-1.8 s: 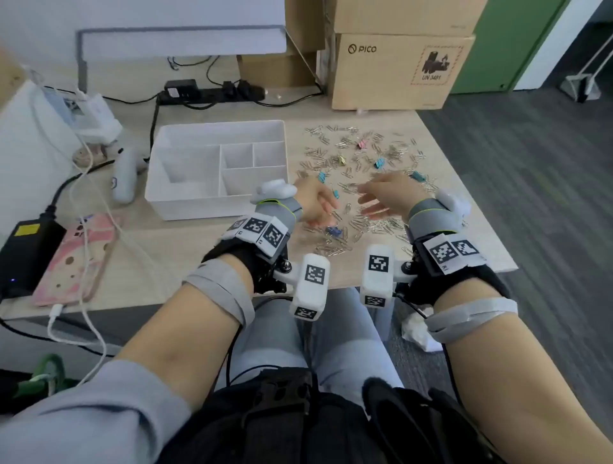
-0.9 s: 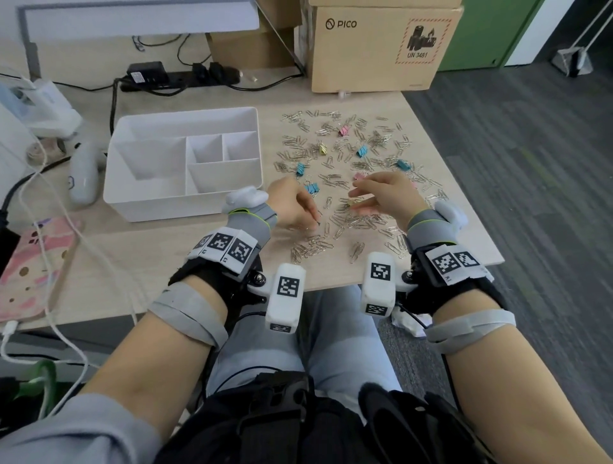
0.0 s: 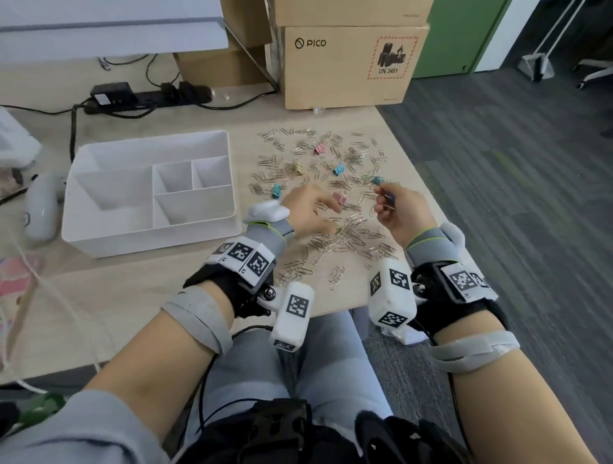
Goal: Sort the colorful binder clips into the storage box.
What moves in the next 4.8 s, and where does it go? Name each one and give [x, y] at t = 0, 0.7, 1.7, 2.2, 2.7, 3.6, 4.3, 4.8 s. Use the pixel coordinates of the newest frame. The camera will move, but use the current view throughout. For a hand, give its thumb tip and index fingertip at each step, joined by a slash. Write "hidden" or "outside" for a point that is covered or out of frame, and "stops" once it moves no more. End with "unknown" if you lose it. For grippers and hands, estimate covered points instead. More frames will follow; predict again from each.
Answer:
dark blue binder clip: [389, 201] [381, 185] [336, 165] [261, 166] [183, 166] hidden hidden hidden
yellow binder clip: [299, 168] hidden [300, 158] [202, 157] [175, 182] hidden hidden hidden
teal binder clip: [288, 211] [288, 211] [288, 211] [288, 211] [288, 211] [288, 211] [303, 191] [337, 182]
left hand: [338, 232]/[341, 214] [312, 163]/[307, 165] [298, 147]/[296, 147] [193, 147]/[195, 146] [174, 173]/[175, 172] [271, 189]/[275, 178] [301, 184]/[303, 181] [289, 164]/[290, 157]
right hand: [380, 188]/[375, 193] [368, 180]/[361, 178] [338, 170]/[327, 165] [247, 171]/[243, 161] [214, 175]/[202, 167] [283, 163]/[282, 159] [321, 177]/[314, 185] [330, 170]/[323, 176]

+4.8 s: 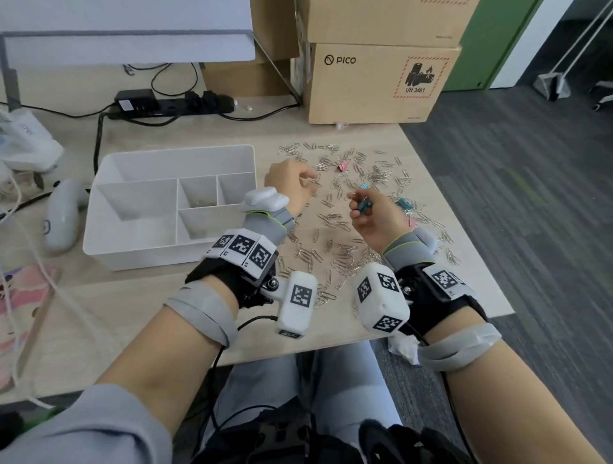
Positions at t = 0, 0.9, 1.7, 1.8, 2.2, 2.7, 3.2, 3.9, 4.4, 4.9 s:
teal binder clip: [365, 205] [377, 208] [421, 203] [421, 203] [420, 201] [437, 216] [453, 229] [450, 229] [403, 225] [321, 205]
teal binder clip: hidden [366, 193] [414, 198] [413, 198] [410, 197] [428, 210] [444, 223] [441, 222] [381, 209] [316, 195]
teal binder clip: [364, 186] hidden hidden hidden [370, 182] [428, 200] [448, 213] [446, 212] [381, 202] [309, 191]
left hand: [316, 184]/[317, 175] [363, 184]/[365, 178] [365, 178]/[367, 172] [365, 176]/[361, 168] [374, 173]/[373, 171] [419, 176]/[425, 175] [405, 208]/[419, 201] [410, 194]/[417, 190] [391, 203]/[413, 198] [262, 174]/[281, 167]
right hand: [358, 191]/[351, 198] [372, 184]/[357, 185] [410, 181]/[411, 180] [410, 180]/[411, 180] [409, 179]/[408, 178] [430, 189]/[426, 194] [449, 201]/[446, 202] [448, 201]/[442, 203] [402, 192]/[395, 190] [300, 182]/[299, 185]

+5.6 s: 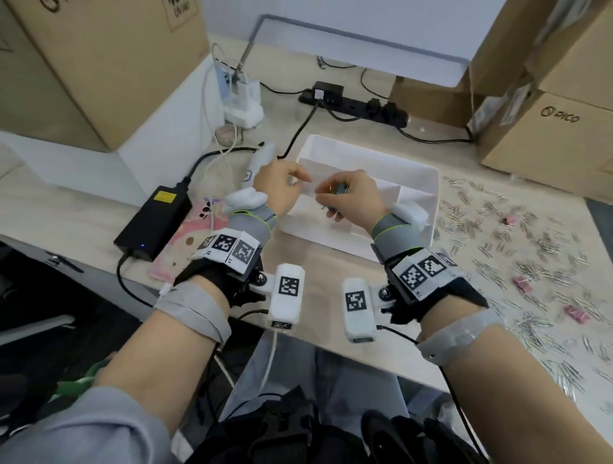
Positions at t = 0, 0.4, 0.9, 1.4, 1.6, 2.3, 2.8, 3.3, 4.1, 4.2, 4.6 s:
teal binder clip: [333, 207] [321, 218] stops
teal binder clip: [367, 212] [307, 199] stops
pink binder clip: [522, 284] [522, 284] [522, 284] hidden hidden hidden [596, 317] [597, 305] [599, 287] [597, 285] [588, 284]
pink binder clip: [577, 314] [577, 314] [577, 314] hidden hidden hidden [609, 330] outside [583, 279] [581, 277] [575, 275]
left hand: [298, 184]/[312, 180] [303, 184]/[316, 182] [360, 186]/[375, 187] [482, 241]/[497, 245] [506, 267]/[516, 259] [547, 287]/[546, 282] outside [593, 316]/[583, 311] [551, 219]/[547, 217] [529, 212]/[527, 211] [507, 217]/[515, 219]
right hand: [321, 198]/[318, 195] [324, 202]/[322, 188] [402, 190]/[403, 199] [501, 257]/[500, 267] [513, 285]/[514, 295] [569, 302]/[561, 305] outside/[612, 316] outside [592, 264]/[591, 265] [589, 262]/[589, 262] [584, 258]/[581, 259]

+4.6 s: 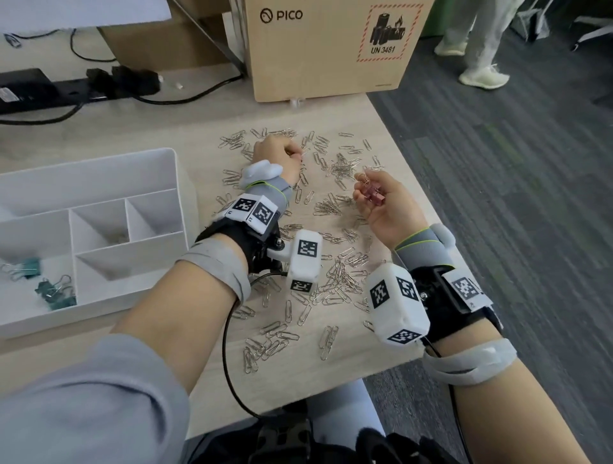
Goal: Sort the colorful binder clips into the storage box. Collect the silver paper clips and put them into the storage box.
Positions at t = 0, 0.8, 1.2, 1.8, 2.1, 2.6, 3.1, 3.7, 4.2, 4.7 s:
pink binder clip: [375, 198] [309, 223] [238, 223] [75, 173] [61, 182] hidden hidden hidden hidden hidden
pink binder clip: [370, 189] [300, 226] [218, 230] [36, 177] [22, 185] hidden hidden hidden hidden hidden
bunch of silver paper clips: [341, 273] [341, 273] [341, 273] [341, 273] [341, 273] [341, 273] [341, 273] [341, 273] [329, 263] [330, 272]
left hand: [295, 156]/[304, 154] [304, 208]/[301, 201] [190, 181]/[188, 176] [87, 203]/[86, 203] [90, 203]/[87, 202] [92, 201]/[91, 199] [204, 178]/[211, 167] [294, 232]/[267, 196] [314, 257]/[290, 218] [322, 299]/[279, 243]
right hand: [364, 173]/[360, 176] [307, 182]/[298, 187] [233, 189]/[234, 185] [111, 184]/[99, 171] [99, 192]/[85, 176] [121, 159]/[113, 164] [264, 176]/[262, 179] [389, 222]/[395, 206] [353, 260]/[356, 234] [343, 289]/[361, 272]

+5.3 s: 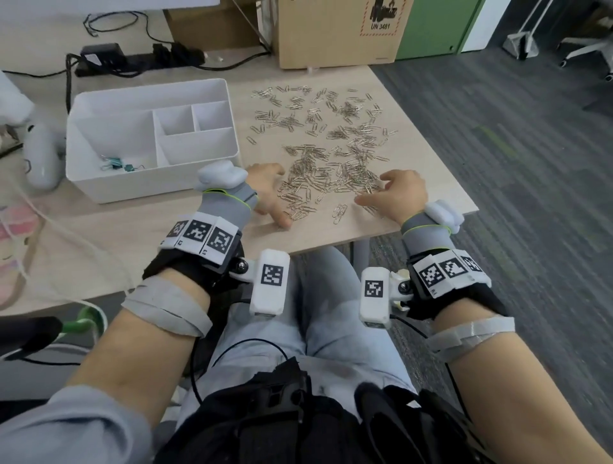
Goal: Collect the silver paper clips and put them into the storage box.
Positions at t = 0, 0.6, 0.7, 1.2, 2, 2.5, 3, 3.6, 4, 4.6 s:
bunch of silver paper clips: [326, 179] [334, 168] [336, 166] [336, 158] [332, 148] [345, 144] [366, 141] [357, 148] [355, 139] [354, 131]
left hand: [291, 226]/[282, 172] [330, 175]/[316, 156] [334, 171]/[311, 140] [345, 178]/[332, 151] [343, 129]/[341, 126] [367, 119]/[373, 111] [362, 180]/[366, 142] [341, 159]/[340, 151] [345, 134]/[343, 126] [347, 115]/[357, 108]
right hand: [356, 196]/[380, 176] [342, 173]/[356, 157] [346, 176]/[367, 157] [350, 156]/[347, 154] [363, 127]/[350, 129] [366, 122]/[359, 118] [387, 125]/[386, 122] [377, 130]/[371, 127] [365, 131]/[360, 131] [353, 126]/[345, 121]

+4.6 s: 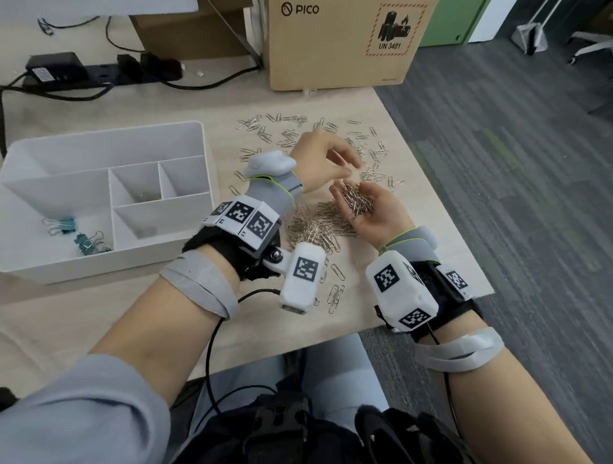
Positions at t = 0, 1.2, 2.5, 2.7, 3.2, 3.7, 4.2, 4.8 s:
bunch of silver paper clips: [356, 199] [359, 224] [316, 212] [291, 209] [215, 207] [181, 214] [163, 234] [163, 234]
left hand: [349, 175]/[361, 166] [327, 256]/[323, 217] [318, 218]/[325, 198] [281, 193]/[289, 177] [139, 188]/[153, 176] [133, 196]/[146, 187] [140, 196]/[158, 186] [168, 204]/[183, 195]
right hand: [355, 182]/[346, 179] [366, 203]/[353, 206] [310, 194]/[302, 189] [288, 188]/[273, 188] [202, 190]/[176, 194] [175, 197]/[155, 208] [190, 188]/[181, 213] [218, 196]/[191, 205]

